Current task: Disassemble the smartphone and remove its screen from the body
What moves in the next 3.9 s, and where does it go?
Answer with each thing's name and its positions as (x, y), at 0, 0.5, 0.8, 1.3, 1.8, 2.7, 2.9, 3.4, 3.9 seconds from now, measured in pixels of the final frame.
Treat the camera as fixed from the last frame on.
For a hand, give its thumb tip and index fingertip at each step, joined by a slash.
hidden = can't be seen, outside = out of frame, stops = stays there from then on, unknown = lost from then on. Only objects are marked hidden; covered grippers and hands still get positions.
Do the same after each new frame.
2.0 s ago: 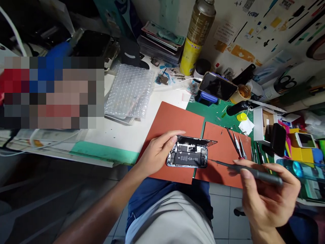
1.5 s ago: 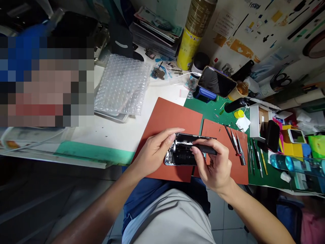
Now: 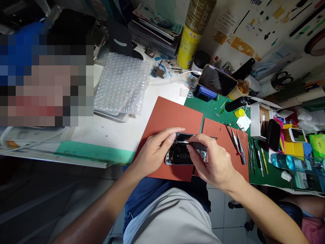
dark gray precision screwdriver: (196, 145) (191, 144) stops
right hand: (191, 148)/(188, 142) (189, 147)/(184, 144) (190, 148)/(183, 145) (190, 145)/(187, 145) (189, 144)/(189, 145) (189, 146)/(185, 144) stops

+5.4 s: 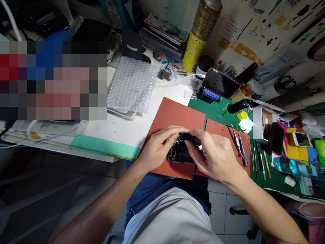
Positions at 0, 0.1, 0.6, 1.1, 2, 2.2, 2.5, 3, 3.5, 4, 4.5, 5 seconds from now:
opened smartphone: (185, 150) (185, 150) (185, 149) (186, 150) (190, 151) (192, 150) (194, 149) (198, 150) (200, 150) (199, 150) (192, 151) (187, 150)
dark gray precision screwdriver: (194, 140) (194, 140) (194, 141) (204, 142) (238, 150) (241, 151) (228, 145) (225, 146) (225, 147) (226, 147) (240, 145) (220, 151)
left hand: (178, 134)/(188, 131) (178, 134)/(188, 132) (177, 134)/(187, 131) (178, 136)/(188, 132) (179, 138)/(179, 140) (178, 136)/(177, 137) (177, 135)/(176, 137) (218, 121)/(215, 124) (217, 124)/(214, 127) (216, 117)/(216, 119) (180, 134)/(187, 136) (177, 133)/(185, 134)
right hand: (193, 143)/(189, 138) (192, 143)/(189, 137) (191, 143)/(188, 137) (200, 143)/(200, 138) (245, 146)/(244, 139) (236, 141)/(231, 138) (218, 137)/(213, 142) (220, 139)/(212, 143) (221, 140)/(212, 144) (221, 140)/(213, 142) (231, 140)/(227, 139) (211, 154)/(224, 143)

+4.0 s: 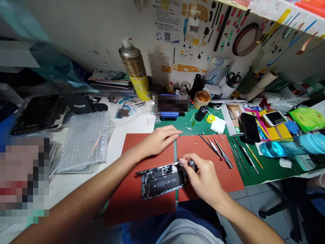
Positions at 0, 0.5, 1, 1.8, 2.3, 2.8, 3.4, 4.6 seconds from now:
opened smartphone: (164, 180) (158, 183) (152, 185) (149, 186) (146, 189) stops
dark gray precision screwdriver: (192, 164) (200, 160) (173, 179) (166, 179) (154, 182) (147, 184) (146, 184) (150, 183)
left hand: (177, 136)/(182, 136) (137, 173)/(153, 168) (135, 172)/(150, 167) (136, 173)/(148, 170) (135, 173)/(149, 169) (135, 174)/(149, 170) (134, 174)/(148, 170) (135, 174)/(148, 165)
right hand: (183, 160)/(180, 164) (189, 159)/(190, 156) (169, 184)/(171, 170) (164, 182)/(162, 174) (148, 184)/(150, 182) (145, 190)/(141, 188) (146, 189)/(140, 188) (149, 188)/(142, 182)

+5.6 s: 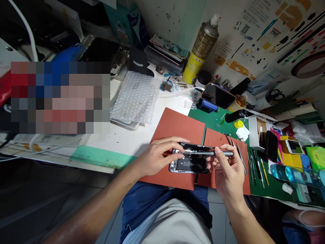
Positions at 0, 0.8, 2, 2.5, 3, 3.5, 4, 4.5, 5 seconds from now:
opened smartphone: (189, 161) (194, 161) (199, 160) (198, 160) (192, 160) (185, 162) (183, 162) stops
dark gray precision screwdriver: (212, 154) (223, 157) (217, 162) (222, 160) (249, 166) (208, 161) (202, 159) stops
left hand: (182, 153)/(182, 155) (177, 149)/(177, 152) (215, 134)/(209, 138) (190, 136)/(192, 138) (182, 145)/(189, 147) stops
right hand: (217, 148)/(220, 149) (214, 151)/(210, 152) (216, 156)/(208, 157) (217, 154)/(211, 152) (247, 163)/(239, 159) (201, 162)/(207, 154) (195, 160)/(200, 153) (189, 157)/(195, 153) (190, 157)/(197, 156)

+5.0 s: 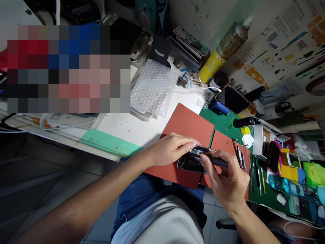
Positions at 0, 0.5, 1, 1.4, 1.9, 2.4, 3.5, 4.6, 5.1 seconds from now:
opened smartphone: (193, 161) (192, 161) (191, 161) (191, 161) (192, 161) (192, 160) (198, 161) (204, 160) (211, 161)
dark gray precision screwdriver: (214, 160) (213, 159) (210, 156) (209, 156) (209, 156) (211, 155) (233, 161) hidden (232, 161)
left hand: (196, 145)/(203, 148) (195, 146)/(202, 149) (195, 146)/(203, 150) (195, 146)/(202, 150) (195, 146)/(201, 149) (194, 146)/(202, 149) (194, 145)/(204, 145) (196, 152)/(195, 153) (223, 135)/(220, 138)
right hand: (204, 156)/(211, 156) (204, 155)/(210, 155) (203, 157)/(204, 152) (201, 155)/(205, 154) (203, 157)/(205, 154) (205, 157)/(207, 154) (226, 160)/(234, 157) unknown

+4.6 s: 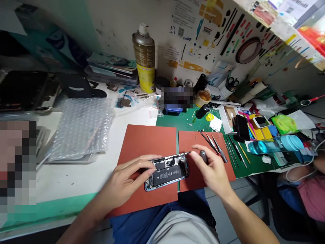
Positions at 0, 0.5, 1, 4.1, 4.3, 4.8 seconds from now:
opened smartphone: (166, 173) (171, 171) (175, 168) hidden (170, 170) (162, 173)
red and silver precision screwdriver: (213, 144) (213, 144) (213, 144) (220, 140) (225, 156) (184, 171)
left hand: (153, 170)/(154, 171) (174, 140)/(174, 143) (185, 137)/(185, 139) unknown

